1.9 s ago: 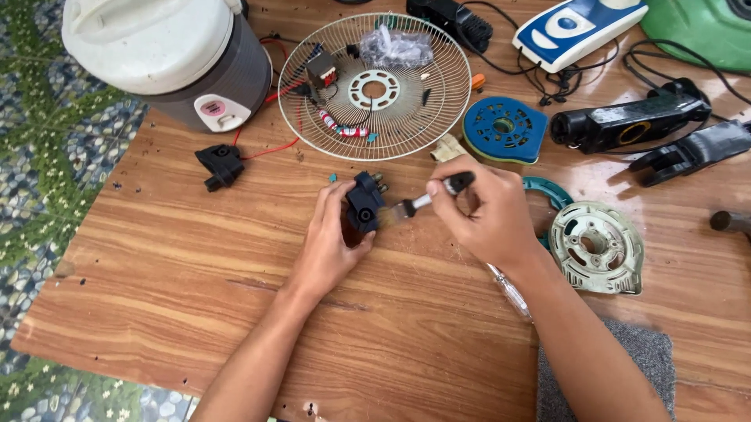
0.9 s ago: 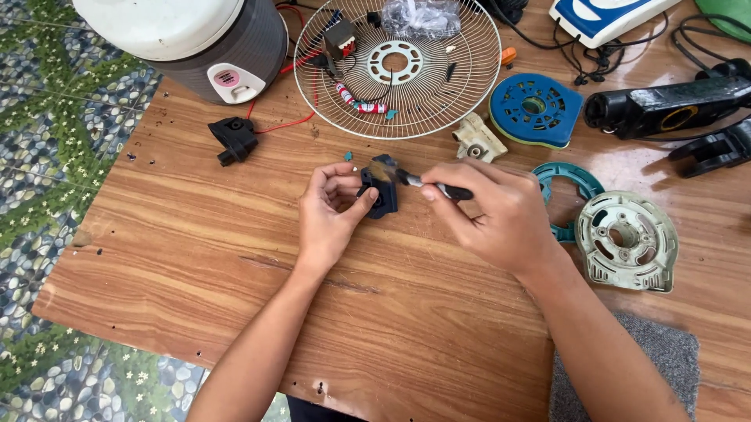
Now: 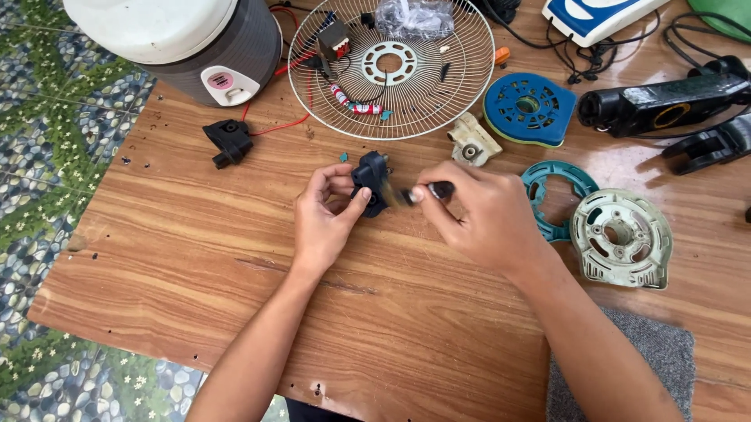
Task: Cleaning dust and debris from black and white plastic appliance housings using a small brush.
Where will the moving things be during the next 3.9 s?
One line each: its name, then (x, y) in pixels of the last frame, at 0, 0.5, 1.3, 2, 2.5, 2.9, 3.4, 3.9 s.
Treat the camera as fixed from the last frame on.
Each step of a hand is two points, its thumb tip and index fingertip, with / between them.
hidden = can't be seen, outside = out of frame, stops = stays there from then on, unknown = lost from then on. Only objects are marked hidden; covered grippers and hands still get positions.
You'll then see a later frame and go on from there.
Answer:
small brush with black and silver handle: (418, 195) (422, 192) (454, 184) (463, 172) (448, 185) (454, 185) (456, 173) (447, 176)
right hand: (427, 182)/(422, 184) (430, 182)/(429, 181) (445, 174)/(445, 176) (453, 162)/(451, 164) (446, 172)/(445, 176) (442, 176)/(436, 180) (454, 164)/(449, 168) (449, 165)/(446, 171)

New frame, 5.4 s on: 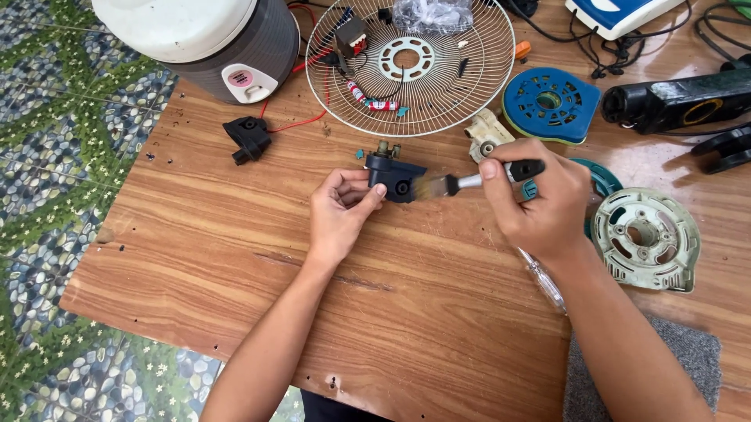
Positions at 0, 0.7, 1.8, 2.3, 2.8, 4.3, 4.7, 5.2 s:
black plastic housing with metal shaft: (393, 176) (394, 176) (401, 182) (398, 186) (398, 189) (393, 190) (384, 182) (394, 193)
small brush with black and silver handle: (479, 179) (444, 202) (461, 193) (471, 179) (474, 162) (476, 174) (482, 156) (493, 159)
right hand: (484, 158)/(481, 165) (450, 186)/(450, 194) (450, 190)/(449, 191) (472, 165)/(465, 166) (482, 150)/(478, 156) (478, 159)/(468, 159) (488, 153)/(480, 155) (461, 162)/(459, 149)

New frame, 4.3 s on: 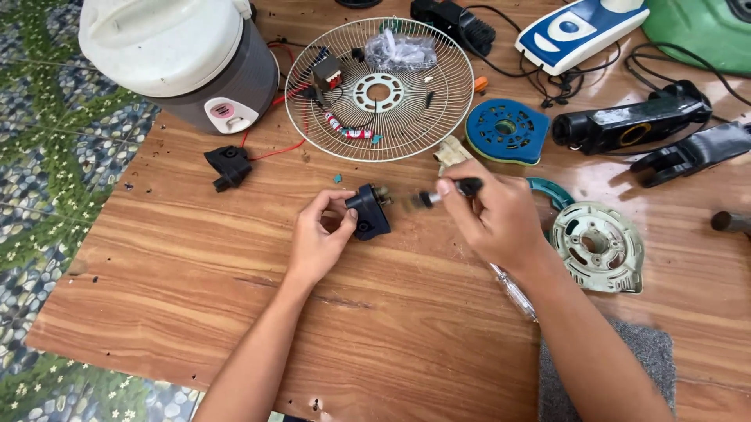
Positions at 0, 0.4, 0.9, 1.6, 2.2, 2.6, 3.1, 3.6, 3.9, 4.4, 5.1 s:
small brush with black and silver handle: (441, 193) (445, 178) (455, 180) (433, 187) (442, 192) (433, 200) (432, 203) (433, 195) (503, 173) (420, 176) (428, 175)
left hand: (353, 213)/(354, 195) (348, 207)/(348, 189) (349, 210)/(354, 193) (356, 208)/(365, 189) (352, 210)/(357, 189) (356, 213)/(361, 190) (360, 219)/(364, 197) (363, 214)/(366, 194) (354, 207)/(352, 188) (348, 201)/(345, 186) (343, 201)/(344, 186)
right hand: (442, 180)/(434, 180) (449, 175)/(443, 176) (427, 184)/(425, 172) (413, 196)/(405, 188) (419, 192)/(409, 183) (410, 200)/(401, 190) (410, 205)/(405, 198) (410, 201)/(409, 194) (484, 143)/(468, 153) (413, 176)/(421, 176) (451, 167)/(445, 169)

